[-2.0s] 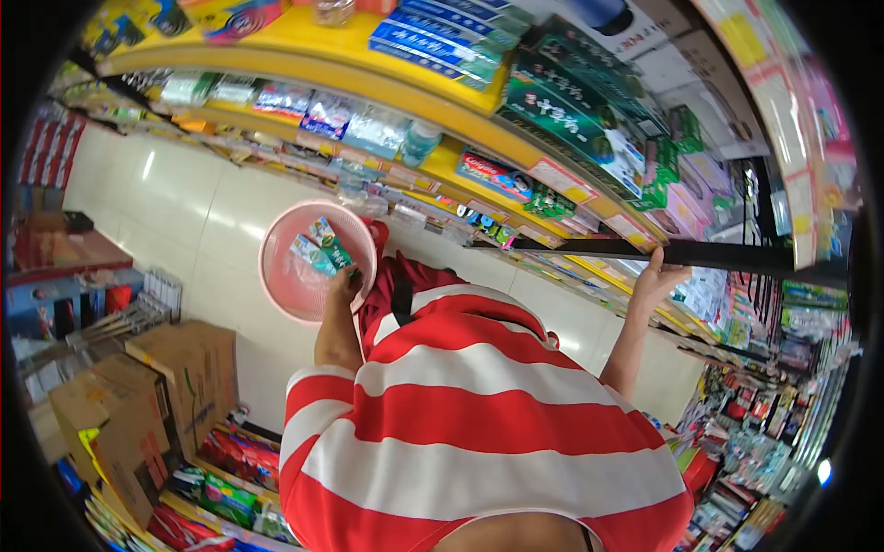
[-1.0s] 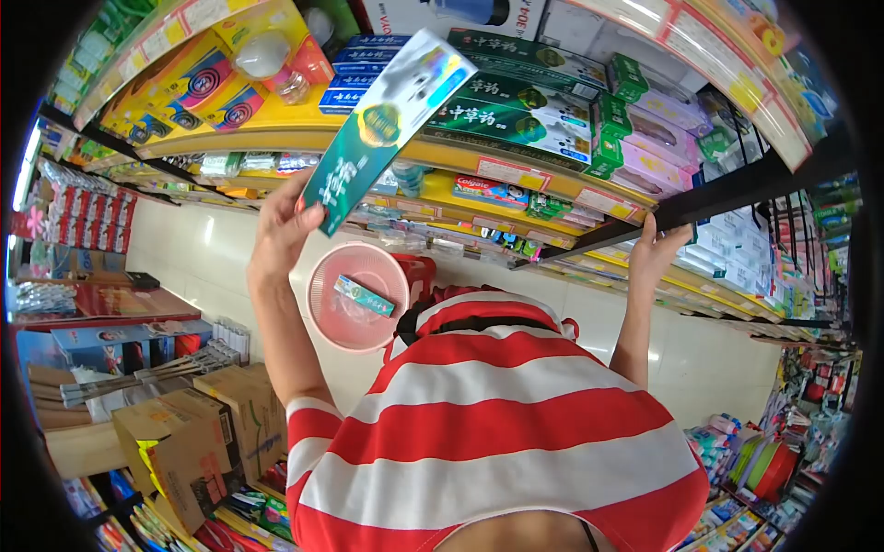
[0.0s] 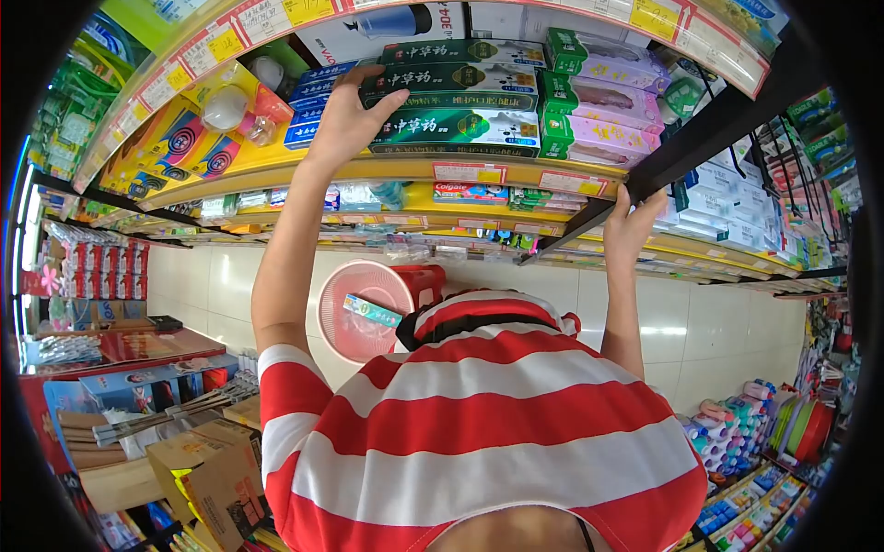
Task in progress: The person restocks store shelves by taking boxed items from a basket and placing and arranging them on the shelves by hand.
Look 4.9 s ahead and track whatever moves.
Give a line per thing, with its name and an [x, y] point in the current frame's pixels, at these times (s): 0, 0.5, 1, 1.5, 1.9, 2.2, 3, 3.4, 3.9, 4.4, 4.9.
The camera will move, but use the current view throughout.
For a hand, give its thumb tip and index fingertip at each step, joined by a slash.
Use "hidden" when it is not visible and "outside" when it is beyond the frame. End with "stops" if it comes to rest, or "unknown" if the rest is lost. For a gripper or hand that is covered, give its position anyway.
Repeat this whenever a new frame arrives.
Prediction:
left hand: [402, 95]/[380, 73] [473, 89]/[449, 41] [470, 97]/[445, 48] [528, 357]/[566, 326] [484, 522]/[475, 485] [535, 487]/[543, 458] [599, 490]/[617, 465] [612, 503]/[603, 471] [609, 482]/[617, 462] [611, 469]/[621, 452] [416, 341]/[453, 339]

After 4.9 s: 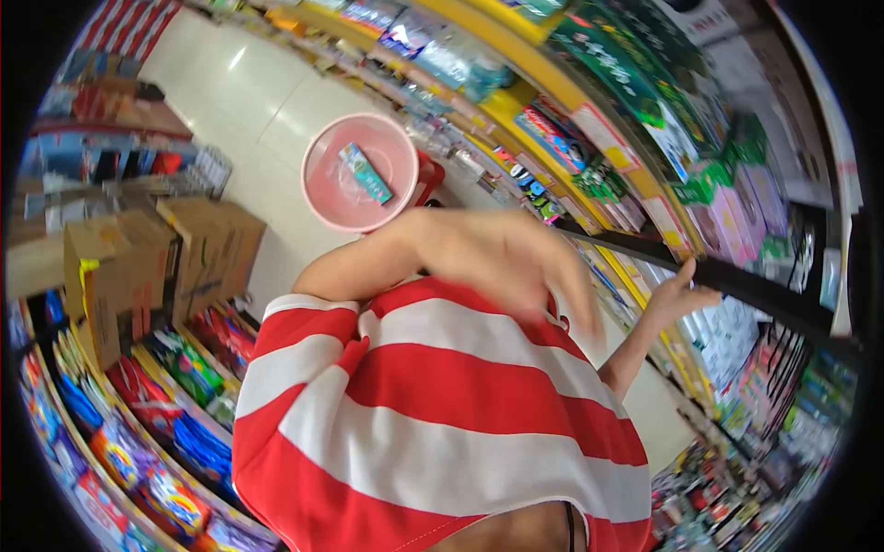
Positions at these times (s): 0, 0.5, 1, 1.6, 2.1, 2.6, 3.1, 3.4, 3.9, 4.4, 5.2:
green toothpaste box: [366, 174] [366, 174] [363, 171] [361, 170] [367, 175] [448, 83] [640, 88] [644, 89] [638, 89] [639, 83] [646, 84]
left hand: [544, 311]/[582, 334] [372, 208]/[361, 208] [396, 195]/[384, 201] [387, 190]/[378, 196] [378, 208]/[382, 200] [393, 169]/[406, 108] [562, 61]/[594, 21] [588, 40]/[618, 13] [598, 58]/outside [609, 81]/[621, 18] [530, 78]/[491, 20]
right hand: [692, 256]/[713, 277] [694, 259]/[710, 282] [696, 260]/[711, 285] [697, 264]/[714, 287] [694, 261]/[708, 279] [693, 263]/[716, 278] [694, 264]/[718, 278] [694, 266]/[717, 279] [692, 266]/[714, 279] [696, 275]/[724, 288] [692, 266]/[712, 273]

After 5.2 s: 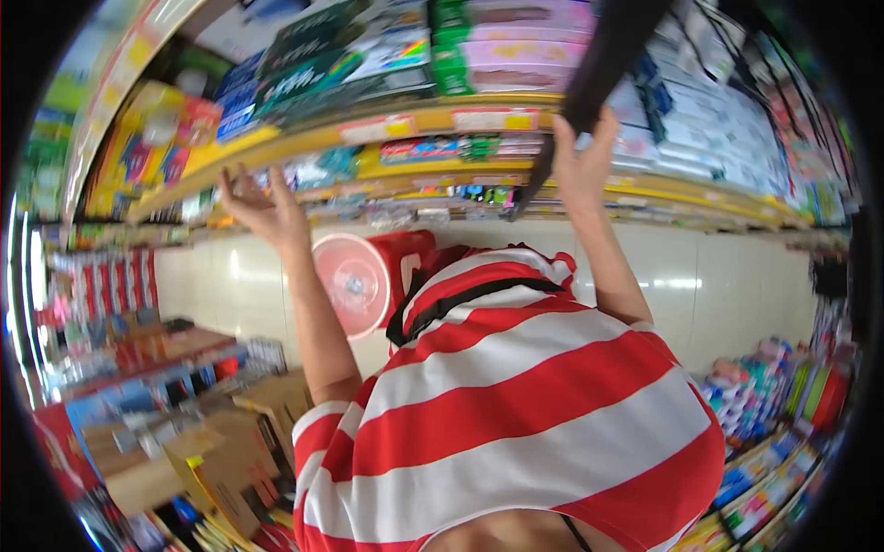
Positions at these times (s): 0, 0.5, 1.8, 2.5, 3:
left hand: [276, 169]/[223, 174] [384, 332]/[384, 341] [410, 326]/[413, 329] [377, 307]/[386, 303] [372, 311]/[377, 301]

